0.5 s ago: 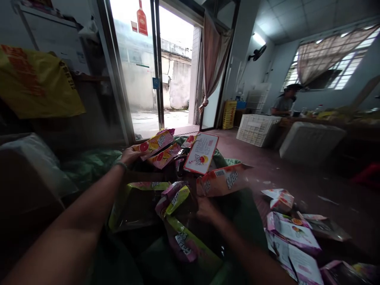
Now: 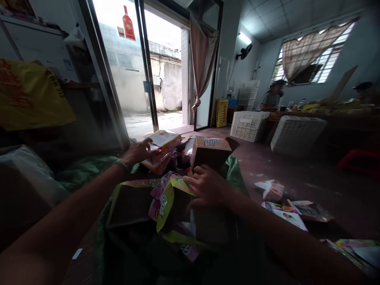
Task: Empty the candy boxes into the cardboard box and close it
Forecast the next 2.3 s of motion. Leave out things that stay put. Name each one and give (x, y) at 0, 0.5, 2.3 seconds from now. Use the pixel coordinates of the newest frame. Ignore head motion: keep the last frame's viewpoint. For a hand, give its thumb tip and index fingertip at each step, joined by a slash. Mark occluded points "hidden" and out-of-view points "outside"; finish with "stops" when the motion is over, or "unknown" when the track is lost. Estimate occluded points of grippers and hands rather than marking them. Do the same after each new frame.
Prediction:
yellow, pink and white candy box: (161, 145) (166, 162) (158, 157)
orange candy box: (211, 155) (207, 170) hidden
lime-green candy box: (191, 212) (212, 216) (212, 216)
left hand: (160, 150)/(154, 142) (174, 166)/(166, 152) unknown
right hand: (184, 209)/(185, 180) (196, 172)/(203, 152) (266, 178)/(275, 171)

